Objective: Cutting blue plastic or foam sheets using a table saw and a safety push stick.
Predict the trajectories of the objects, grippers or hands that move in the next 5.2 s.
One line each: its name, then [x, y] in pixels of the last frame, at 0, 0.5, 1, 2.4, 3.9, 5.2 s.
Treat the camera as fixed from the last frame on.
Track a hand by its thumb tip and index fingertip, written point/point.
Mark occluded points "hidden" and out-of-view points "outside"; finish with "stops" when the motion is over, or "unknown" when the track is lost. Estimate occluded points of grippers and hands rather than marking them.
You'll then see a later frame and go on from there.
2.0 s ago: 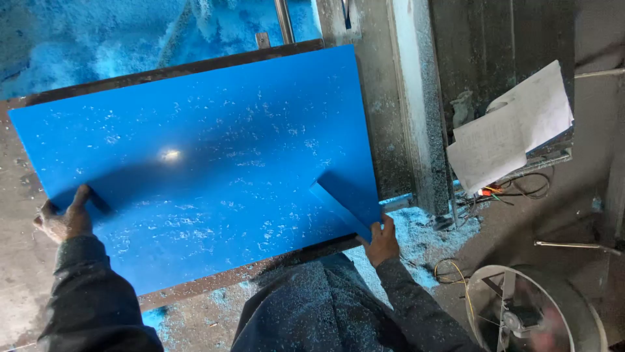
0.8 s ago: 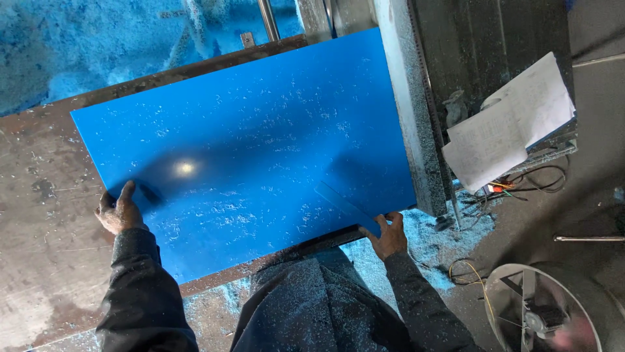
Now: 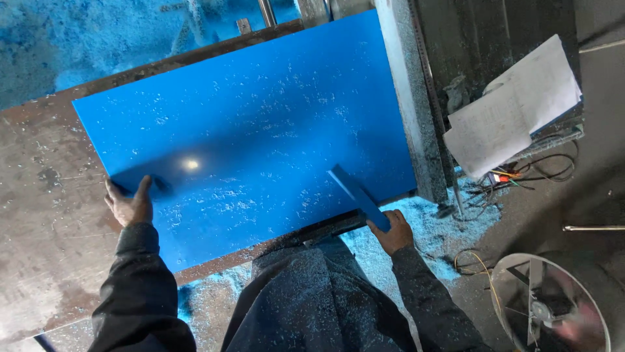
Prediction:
large blue plastic sheet: [256, 139] [250, 127] [252, 127] [250, 133] [234, 111] [210, 62]
blue push stick: [359, 198] [414, 230] [421, 224] [417, 218] [413, 188] [398, 141]
worn metal sliding saw table: [63, 207] [63, 207] [63, 207] [75, 206] [77, 196] [69, 166]
left hand: [148, 179]/[109, 180] [277, 240]/[255, 191] [274, 238]/[256, 192] [269, 229]/[253, 187] [260, 213]/[240, 160] [241, 171]/[219, 110]
right hand: [369, 225]/[382, 212] [425, 265]/[416, 271] [430, 251]/[427, 271] [426, 245]/[426, 265] [419, 213]/[421, 236] [404, 169]/[410, 187]

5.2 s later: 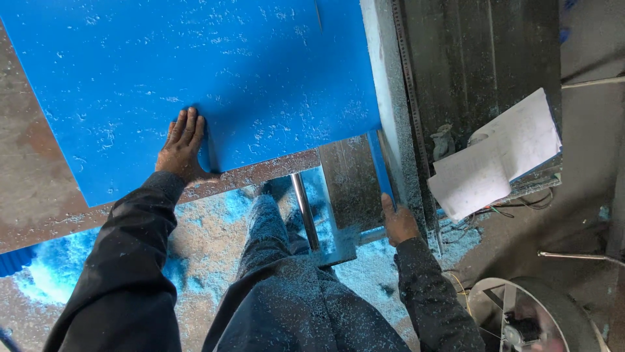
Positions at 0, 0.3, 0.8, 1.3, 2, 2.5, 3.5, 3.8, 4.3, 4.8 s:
large blue plastic sheet: [195, 68] [192, 54] [190, 39] [191, 27] [187, 6] [161, 2] outside outside [167, 7] [194, 90]
blue push stick: [382, 168] [379, 158] [380, 141] [380, 131] [383, 101] [371, 49] [246, 79] [251, 74] [248, 102] [294, 175]
worn metal sliding saw table: [31, 156] [34, 158] [35, 152] [35, 144] [30, 129] [24, 119] [19, 87] [14, 93] [4, 129] [14, 160]
blue plastic strip: hidden hidden hidden hidden [349, 8] outside outside outside hidden hidden
left hand: [218, 182]/[200, 118] [215, 173]/[196, 105] [212, 155]/[192, 86] [212, 145]/[192, 73] [211, 119]/[187, 43] [212, 116]/[186, 39] outside outside outside outside
right hand: [385, 198]/[389, 215] [384, 187]/[392, 203] [382, 168]/[388, 194] [383, 159]/[394, 176] [385, 129]/[396, 147] [372, 83]/[383, 110] [255, 112]/[274, 105] [254, 109]/[277, 105] [260, 138]/[276, 127] [301, 203]/[313, 201]

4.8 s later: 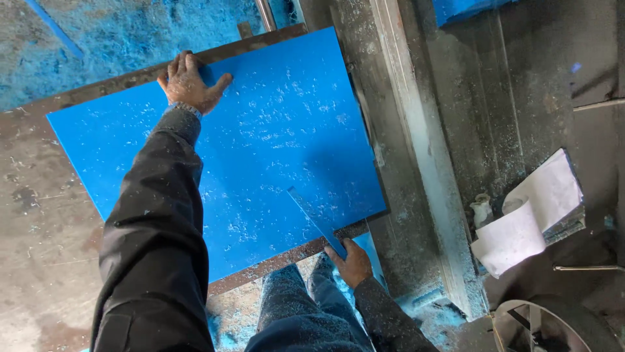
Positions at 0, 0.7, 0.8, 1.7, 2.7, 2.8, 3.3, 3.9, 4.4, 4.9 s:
large blue plastic sheet: [225, 156] [225, 232] [231, 243] [270, 230] [282, 231] [285, 231] [290, 227] [289, 230] [286, 235] [282, 235]
blue push stick: [317, 224] [315, 278] [317, 285] [345, 278] [351, 273] [355, 280] [415, 335] [425, 326] [425, 325] [422, 320]
worn metal sliding saw table: [47, 230] [62, 296] [62, 298] [74, 290] [74, 290] [74, 290] [74, 290] [74, 290] [74, 290] [103, 337]
left hand: [226, 78]/[189, 52] [236, 181]/[209, 152] [232, 204]/[211, 179] [156, 232]/[141, 233] [177, 241]/[162, 239] [184, 249]/[166, 242] [299, 334]/[296, 294] [307, 337]/[300, 294] [304, 339]/[299, 291] [303, 335]/[296, 289]
right hand: [328, 252]/[338, 248] [329, 309]/[340, 291] [330, 316]/[338, 308] [352, 312]/[363, 292] [359, 307]/[370, 286] [367, 313]/[375, 295] outside outside outside outside

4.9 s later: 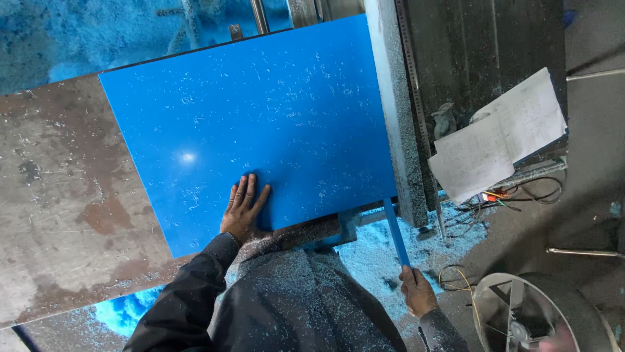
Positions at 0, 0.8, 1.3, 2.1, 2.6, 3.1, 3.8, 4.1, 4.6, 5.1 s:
large blue plastic sheet: [256, 135] [254, 130] [251, 121] [244, 100] [236, 82] [228, 57] [223, 26] [219, 14] outside outside
blue push stick: [396, 235] [395, 228] [392, 219] [389, 199] [387, 181] [381, 157] [377, 121] [373, 107] [368, 84] [367, 66]
worn metal sliding saw table: [76, 196] [73, 190] [72, 182] [85, 161] [92, 147] [88, 119] [96, 79] [96, 64] [97, 40] [94, 27]
left hand: [276, 235]/[268, 187] [272, 228]/[264, 180] [268, 214]/[261, 171] [264, 207]/[256, 151] [257, 193]/[250, 134] [254, 170]/[246, 110] [245, 135]/[239, 70] [242, 120]/[234, 56] [238, 99]/[230, 34] [237, 87]/[229, 21]
right hand: [406, 267]/[401, 280] [403, 259]/[400, 274] [400, 251]/[397, 264] [395, 230]/[394, 244] [393, 211]/[393, 226] [387, 185]/[392, 194] [381, 149]/[383, 166] [378, 135]/[381, 155] [373, 111]/[376, 130] [372, 92]/[374, 113]

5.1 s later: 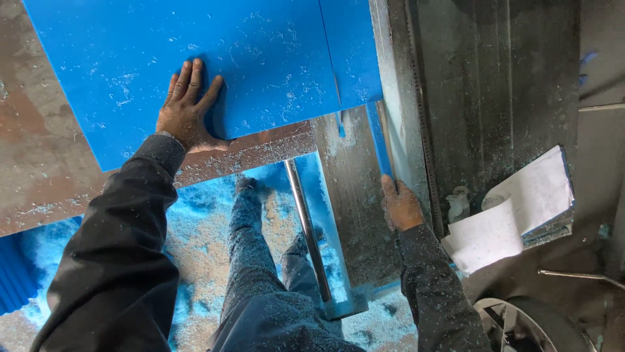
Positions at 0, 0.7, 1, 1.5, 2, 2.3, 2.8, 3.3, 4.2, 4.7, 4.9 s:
large blue plastic sheet: [190, 41] [169, 77] [188, 115] [181, 205] [199, 256] [222, 256] [241, 279] [289, 256] [298, 255] [297, 251] [294, 262]
blue push stick: [381, 143] [341, 156] [305, 205] [327, 267] [326, 272] [324, 278] [335, 303] [366, 282] [369, 296] [403, 345] [406, 348]
worn metal sliding saw table: [41, 122] [19, 177] [13, 201] [18, 295] outside [38, 338] [50, 332] [93, 318] stops
blue plastic strip: [350, 41] [348, 13] [348, 13] hidden hidden hidden hidden hidden hidden hidden hidden
left hand: [229, 153]/[222, 79] [242, 202]/[230, 140] [255, 231]/[243, 177] [261, 298]/[245, 254] [263, 335]/[252, 303] [169, 315]/[139, 316] [158, 300]/[127, 299] [206, 282]/[175, 271] [217, 288]/[181, 272] [237, 314]/[200, 290] outside/[250, 330]
right hand: [384, 177]/[383, 193] [355, 202]/[354, 212] [321, 249]/[322, 254] [329, 312]/[340, 295] [336, 308]/[353, 292] [339, 311]/[355, 296] [351, 334]/[362, 326] [380, 318]/[395, 308] [375, 327]/[390, 320] outside outside

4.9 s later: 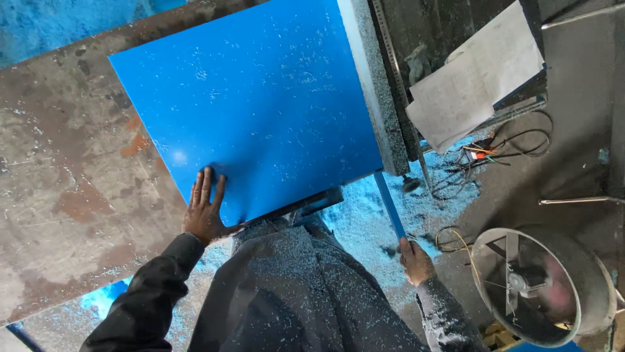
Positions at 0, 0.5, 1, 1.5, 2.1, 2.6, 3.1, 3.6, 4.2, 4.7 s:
large blue plastic sheet: [256, 110] [260, 112] [259, 109] [255, 105] [253, 104] [250, 97] [244, 81] [236, 63] [227, 40] [220, 17]
blue push stick: [391, 207] [387, 208] [389, 205] [385, 202] [385, 198] [384, 192] [380, 179] [375, 162] [370, 140] [366, 118]
worn metal sliding saw table: [83, 181] [83, 181] [83, 181] [83, 181] [71, 167] [70, 160] [66, 145] [59, 126] [62, 109] [60, 95]
left hand: [243, 227]/[222, 176] [243, 227]/[227, 177] [243, 226]/[226, 174] [248, 216]/[223, 168] [246, 214]/[223, 164] [244, 209]/[220, 159] [239, 198]/[214, 144] [233, 180]/[207, 128] [227, 160]/[196, 103] [219, 138]/[187, 79]
right hand: [403, 238]/[399, 252] [398, 239]/[397, 254] [399, 235]/[398, 249] [396, 231]/[395, 246] [393, 227]/[392, 242] [392, 222]/[394, 239] [389, 208]/[392, 226] [381, 191]/[384, 210] [377, 167]/[385, 191] [373, 147]/[386, 165]

